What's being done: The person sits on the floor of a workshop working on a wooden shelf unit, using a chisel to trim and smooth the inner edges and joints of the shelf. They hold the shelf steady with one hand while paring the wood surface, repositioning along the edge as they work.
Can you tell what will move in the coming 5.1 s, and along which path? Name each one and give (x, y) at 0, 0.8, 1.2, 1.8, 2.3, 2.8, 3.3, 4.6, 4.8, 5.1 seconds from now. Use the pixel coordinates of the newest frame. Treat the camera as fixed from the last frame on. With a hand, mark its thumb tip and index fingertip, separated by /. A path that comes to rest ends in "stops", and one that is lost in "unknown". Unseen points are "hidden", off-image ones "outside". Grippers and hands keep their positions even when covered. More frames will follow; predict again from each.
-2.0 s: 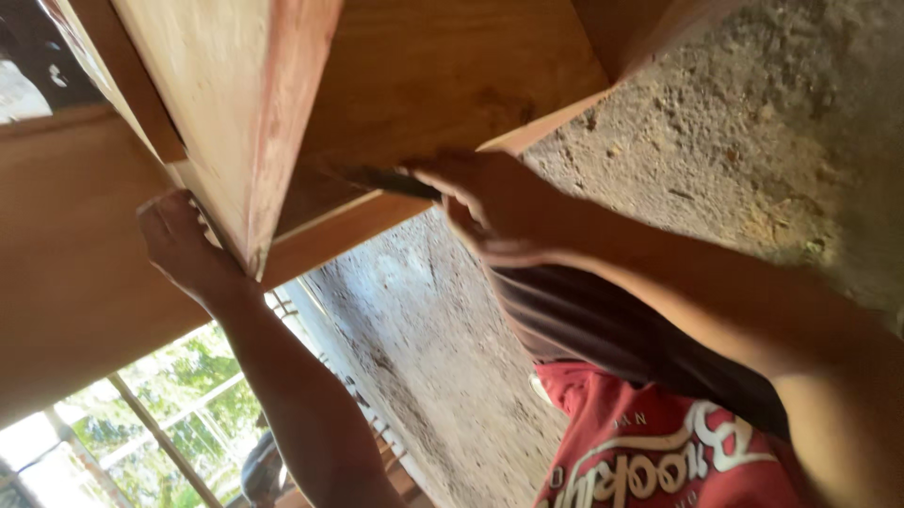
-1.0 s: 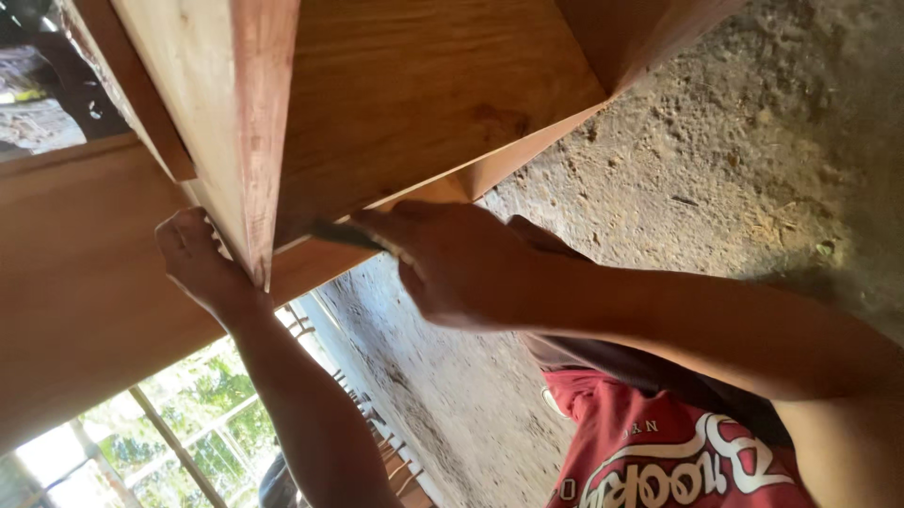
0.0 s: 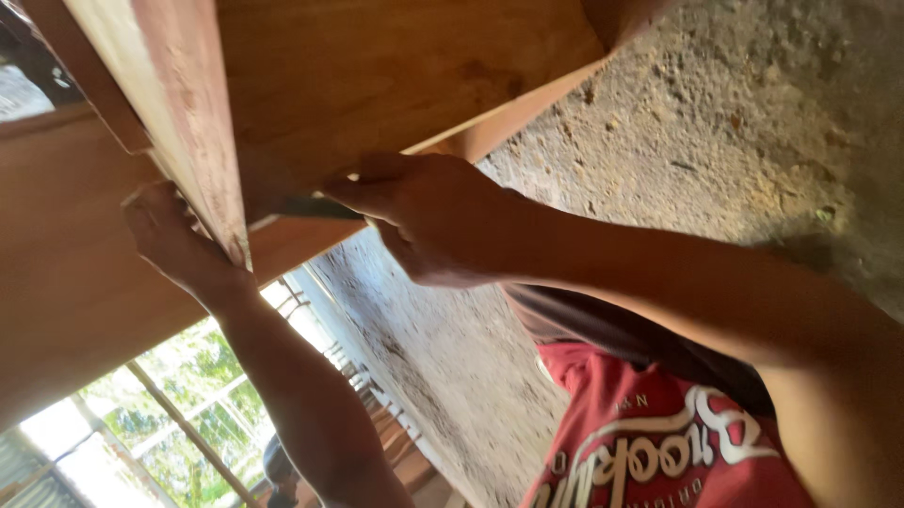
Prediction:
dark-handled chisel-like blade tool: (319, 207) (284, 174) (306, 186) (278, 224) (285, 220) (299, 232) (301, 229) (292, 165) (291, 141) (276, 136)
left hand: (153, 195)/(175, 190) (139, 190)/(168, 187) (143, 183)/(165, 189) (140, 187)/(172, 189) (144, 185)/(168, 185) (146, 183)/(170, 186) (137, 181)/(165, 182) (143, 185)/(171, 186) (140, 188)/(167, 186) (135, 186)/(167, 185)
right hand: (372, 198)/(316, 162) (356, 218)/(294, 161) (362, 242)/(287, 184) (331, 277)/(280, 203) (336, 259)/(284, 207) (367, 278)/(315, 223) (371, 280)/(306, 222) (357, 206)/(280, 148) (366, 185)/(288, 116) (354, 204)/(291, 154)

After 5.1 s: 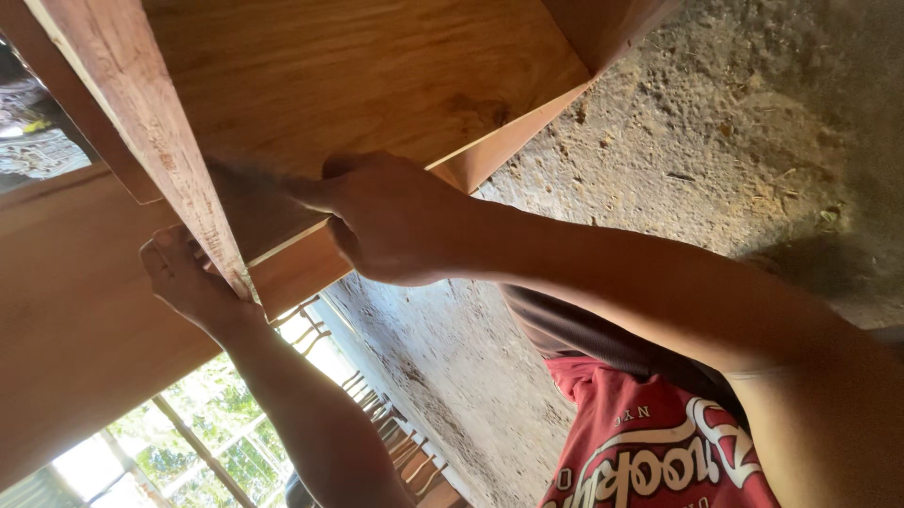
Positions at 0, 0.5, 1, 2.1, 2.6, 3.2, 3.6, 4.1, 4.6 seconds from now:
dark-handled chisel-like blade tool: (275, 183) (255, 226) (277, 260) (336, 206) (321, 178) (273, 159) (253, 195) (252, 211) (273, 226)
left hand: (156, 236)/(185, 233) (165, 235)/(184, 237) (174, 243)/(194, 247) (162, 244)/(188, 241) (167, 246)/(185, 241) (162, 237)/(185, 236) stops
right hand: (349, 239)/(290, 198) (322, 258)/(228, 208) (366, 317)/(340, 287) (358, 192)/(318, 177) (352, 187)/(311, 169) (331, 197)/(265, 158) (307, 223)/(265, 201) (333, 234)/(297, 206) (350, 248)/(313, 229)

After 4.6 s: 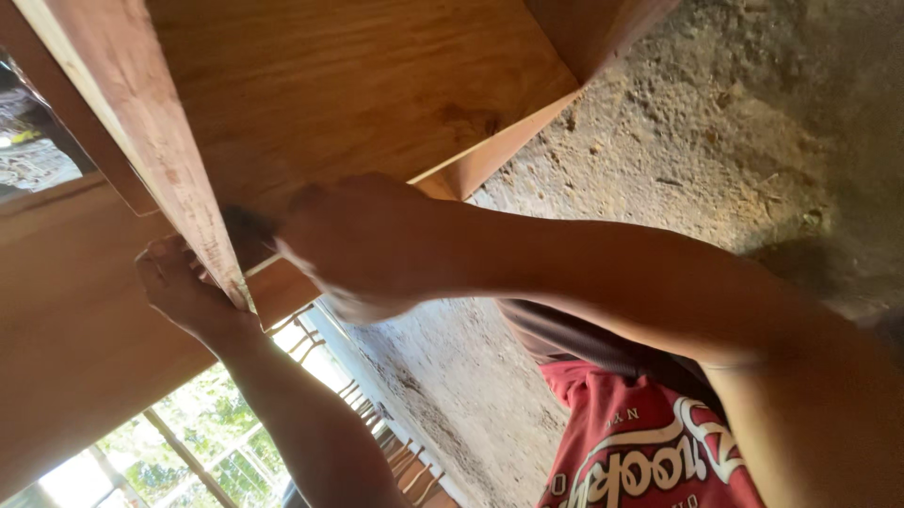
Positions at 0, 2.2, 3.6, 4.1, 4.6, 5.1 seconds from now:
dark-handled chisel-like blade tool: (263, 230) hidden hidden (219, 148) (194, 152) (209, 199)

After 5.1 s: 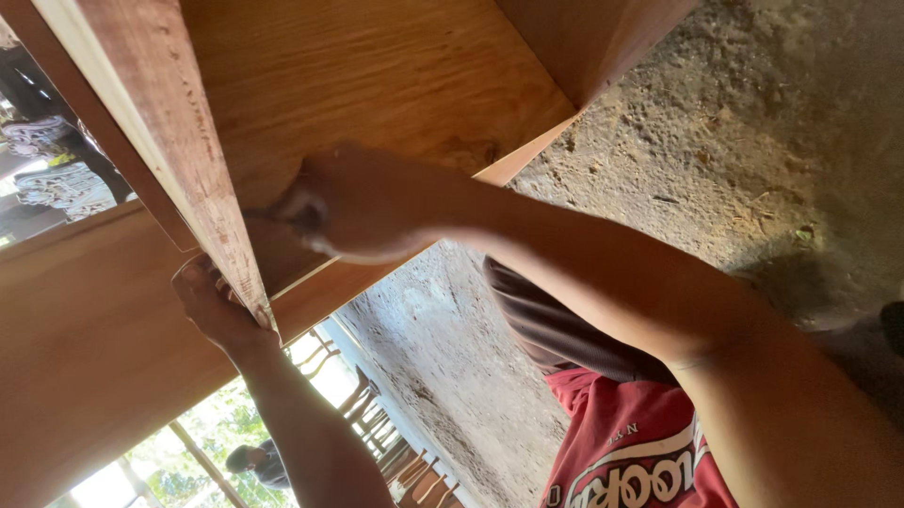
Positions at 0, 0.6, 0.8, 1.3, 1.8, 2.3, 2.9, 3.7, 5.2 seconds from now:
dark-handled chisel-like blade tool: (277, 216) (262, 149) (291, 207) (279, 219) (263, 153) hidden hidden (284, 162) hidden
right hand: (286, 219)/(263, 219) (266, 179)/(238, 169) (288, 198)/(269, 201) (274, 221)/(263, 216) (255, 156)/(269, 156) (201, 152)/(194, 131) (239, 175)/(264, 191) (281, 182)/(239, 158) (218, 182)/(201, 141)

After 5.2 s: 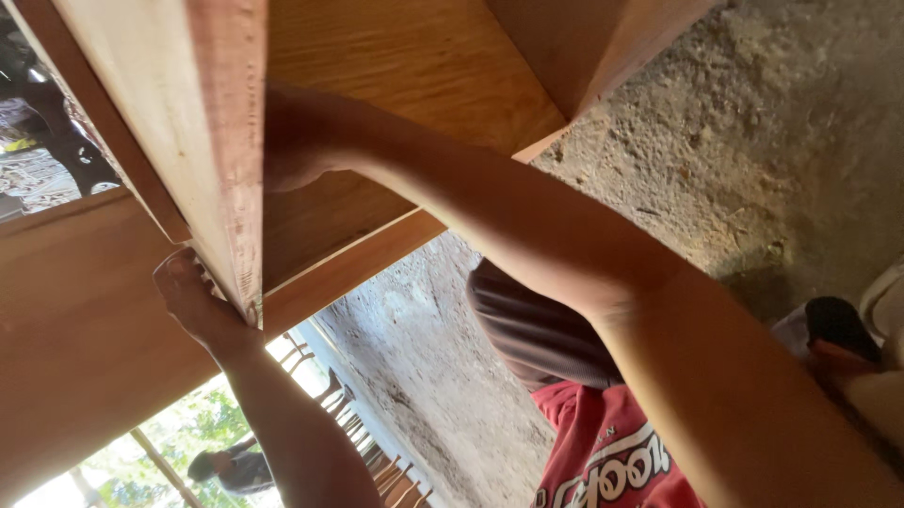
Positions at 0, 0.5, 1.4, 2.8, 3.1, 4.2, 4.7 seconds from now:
left hand: (170, 261)/(189, 248) (170, 265)/(189, 251) (168, 268)/(188, 254) (188, 218)/(194, 215) (204, 225)/(210, 220) (188, 319)/(209, 293) (191, 312)/(210, 292)
right hand: (214, 173)/(197, 130) (174, 170)/(156, 116) (213, 118)/(199, 117) (332, 29)/outside unknown

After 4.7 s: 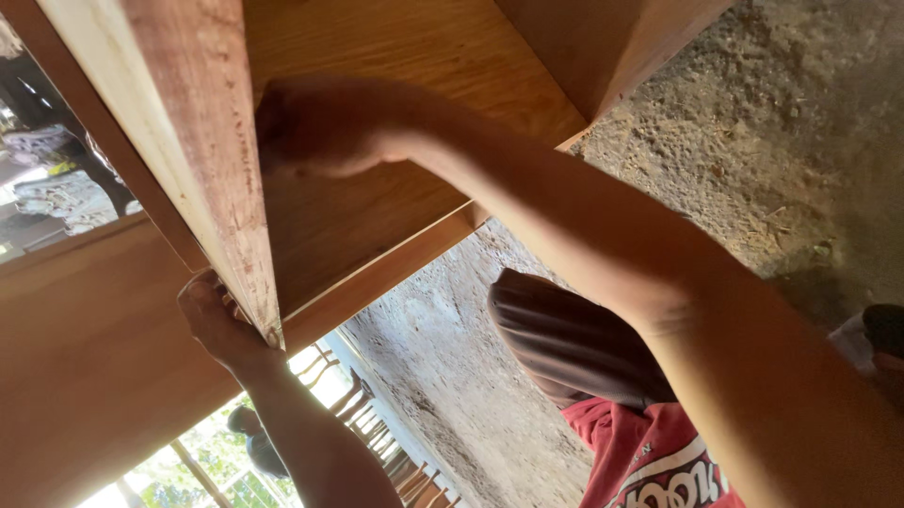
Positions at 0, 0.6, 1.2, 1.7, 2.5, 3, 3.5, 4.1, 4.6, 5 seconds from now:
dark-handled chisel-like blade tool: hidden hidden hidden hidden (238, 90) (276, 130) (276, 148) (276, 170) (267, 159) (291, 150)
right hand: (229, 156)/(220, 141) (249, 112)/(236, 108) (235, 137)/(193, 108) (217, 130)/(180, 106) (285, 101)/(246, 106) (289, 139)/(259, 124) (244, 113)/(242, 117) (298, 169)/(263, 161) (319, 172)/(267, 149) (330, 154)/(277, 141)

